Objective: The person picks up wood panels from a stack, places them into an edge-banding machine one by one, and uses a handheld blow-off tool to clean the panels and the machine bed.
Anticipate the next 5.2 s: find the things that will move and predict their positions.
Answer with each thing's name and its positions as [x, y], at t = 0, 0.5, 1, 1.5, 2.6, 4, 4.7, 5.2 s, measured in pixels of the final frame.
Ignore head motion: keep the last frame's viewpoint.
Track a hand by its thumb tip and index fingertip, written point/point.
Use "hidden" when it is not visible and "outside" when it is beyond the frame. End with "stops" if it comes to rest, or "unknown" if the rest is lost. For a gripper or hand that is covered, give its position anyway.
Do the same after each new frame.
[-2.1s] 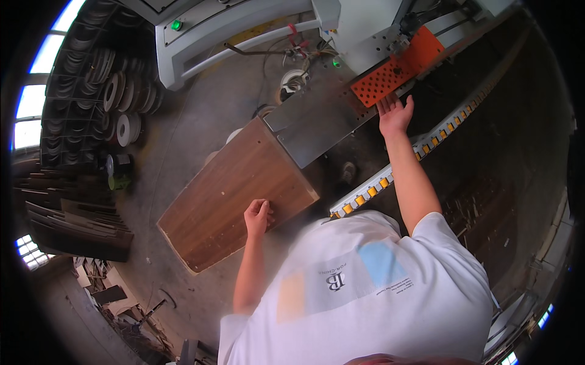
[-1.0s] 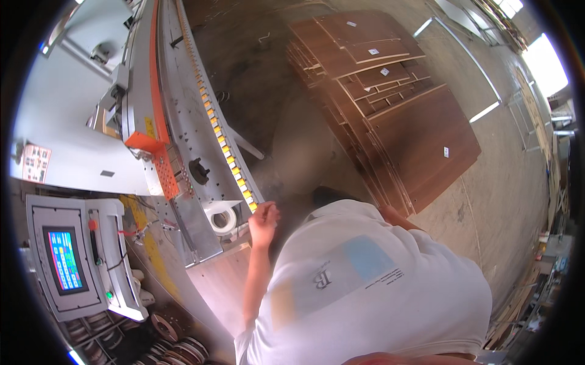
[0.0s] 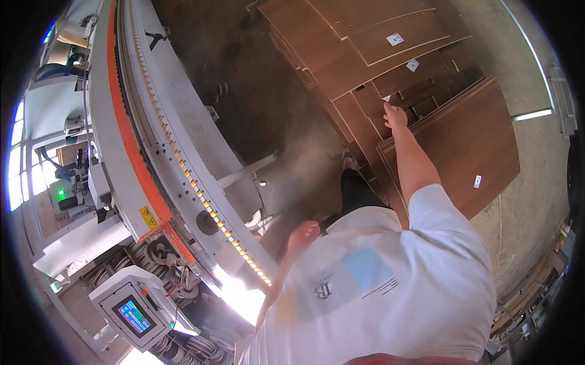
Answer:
small rectangular brown wood panel: [410, 70] [413, 73] [392, 94] [386, 105] [205, 287] [169, 265] [141, 212] [117, 127]
left hand: [317, 231]/[316, 224] [312, 232]/[314, 226] [321, 226]/[318, 218] [314, 221]/[312, 217] [245, 260]/[246, 256] [208, 234]/[208, 228] [289, 209]/[288, 205] [287, 211]/[285, 204]
right hand: [384, 103]/[386, 109] [383, 101]/[398, 111] [375, 123]/[377, 127] [387, 113]/[386, 117] [287, 221]/[286, 212] [355, 181]/[357, 178] [374, 76]/[375, 86] [376, 69]/[379, 78]

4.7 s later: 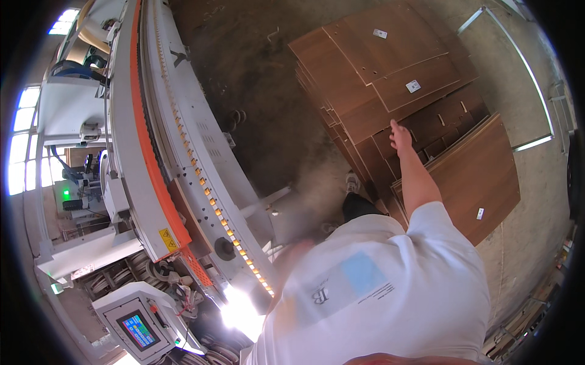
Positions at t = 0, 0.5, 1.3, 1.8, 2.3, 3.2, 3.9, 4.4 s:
small rectangular brown wood panel: [180, 243] [176, 162] [176, 162] hidden hidden hidden hidden hidden
long narrow brown wood panel: [416, 83] [420, 87] [391, 129] [327, 199] [263, 270] [220, 290] [204, 265] [204, 265]
left hand: [308, 240]/[306, 237] [305, 242]/[303, 236] [304, 236]/[304, 232] [316, 241]/[297, 221] [288, 287]/[267, 281] [247, 294]/[236, 294] [252, 267]/[246, 263] [322, 256]/[322, 252]
right hand: [392, 120]/[391, 129] [393, 113]/[395, 121] [392, 135]/[391, 136] [339, 197]/[336, 193] [292, 259]/[290, 253] [350, 225]/[352, 218] [366, 222]/[369, 216] [368, 146]/[372, 144]

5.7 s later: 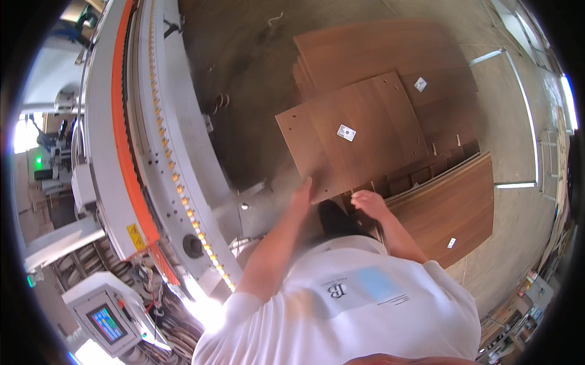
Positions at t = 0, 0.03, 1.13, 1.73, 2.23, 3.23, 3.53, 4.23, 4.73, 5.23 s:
medium brown wood panel with corner holes: [351, 135] [348, 138] [228, 278] [214, 308] [199, 300] [111, 202] stops
metal air blow gun with long nozzle: [156, 304] [156, 304] [156, 304] [156, 304] [156, 304] [158, 303] [152, 314] [293, 286] [344, 255] [380, 259]
left hand: [307, 180]/[311, 183] [304, 182]/[309, 185] [256, 316]/[263, 308] [277, 315]/[256, 318] [266, 304]/[246, 305] [166, 289]/[166, 288] [159, 301]/[159, 300] [287, 277]/[279, 267] [334, 250]/[326, 242] [365, 249]/[360, 239]
right hand: [353, 205]/[352, 197] [359, 201]/[358, 195] [261, 232]/[264, 228] [240, 274]/[241, 265] [225, 256]/[225, 250] [319, 221]/[323, 221] [359, 244]/[362, 245] [383, 233]/[379, 227] [390, 263]/[386, 261] [376, 266]/[376, 261]

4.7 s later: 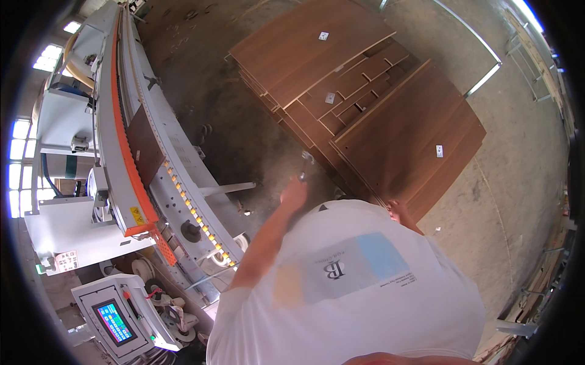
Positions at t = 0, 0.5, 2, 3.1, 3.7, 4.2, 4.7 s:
metal air blow gun with long nozzle: [303, 172] [335, 160] [267, 145] [285, 154] [262, 196] [289, 244] [220, 329]
left hand: [305, 185]/[298, 182] [332, 171]/[325, 166] [272, 159]/[269, 159] [284, 178]/[283, 174] [268, 207]/[261, 207] [284, 269]/[283, 262] [229, 333]/[228, 337]
right hand: [388, 200]/[384, 201] [372, 206]/[371, 203] [377, 207]/[378, 210] [380, 220]/[379, 224] [379, 187]/[376, 188] [334, 152]/[334, 159] [299, 193]/[305, 198]

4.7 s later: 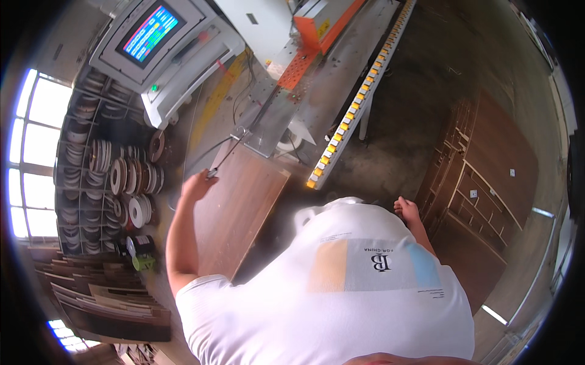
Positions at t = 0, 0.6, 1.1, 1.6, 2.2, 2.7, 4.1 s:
metal air blow gun with long nozzle: [218, 166] [213, 203] [358, 176] [326, 159] [204, 86] [239, 86] hidden
left hand: [217, 178]/[208, 177] [208, 215]/[200, 204] [342, 189]/[336, 180] [311, 171]/[305, 163] [222, 84]/[218, 85] [255, 93]/[256, 93] [439, 147]/[437, 145]
right hand: [402, 197]/[397, 203] [395, 198]/[393, 202] [413, 225]/[408, 226] [392, 249]/[387, 251] [397, 222]/[397, 225] [398, 260]/[399, 259] [480, 157]/[492, 161]

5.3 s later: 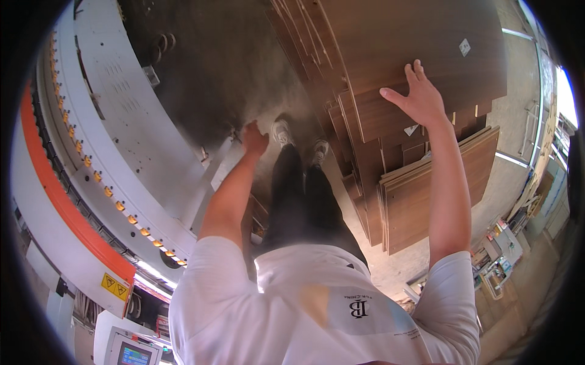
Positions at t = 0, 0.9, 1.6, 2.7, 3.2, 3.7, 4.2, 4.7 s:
large brown wood panel: [425, 55] [411, 41] [357, 136] [257, 269] [251, 286] [245, 281] [230, 273] [208, 265]
left hand: [265, 131]/[257, 119] [348, 106]/[340, 98] [268, 245]/[271, 232] [294, 307]/[294, 297] [303, 311]/[304, 303] [300, 311]/[301, 302] [289, 305]/[290, 293] [273, 288]/[277, 279]
right hand: [386, 93]/[414, 65] [370, 232]/[371, 228] [427, 167]/[410, 158] [326, 248]/[304, 244] [275, 273]/[274, 260] [270, 264]/[270, 254] [243, 240]/[246, 230] [327, 214]/[329, 204]

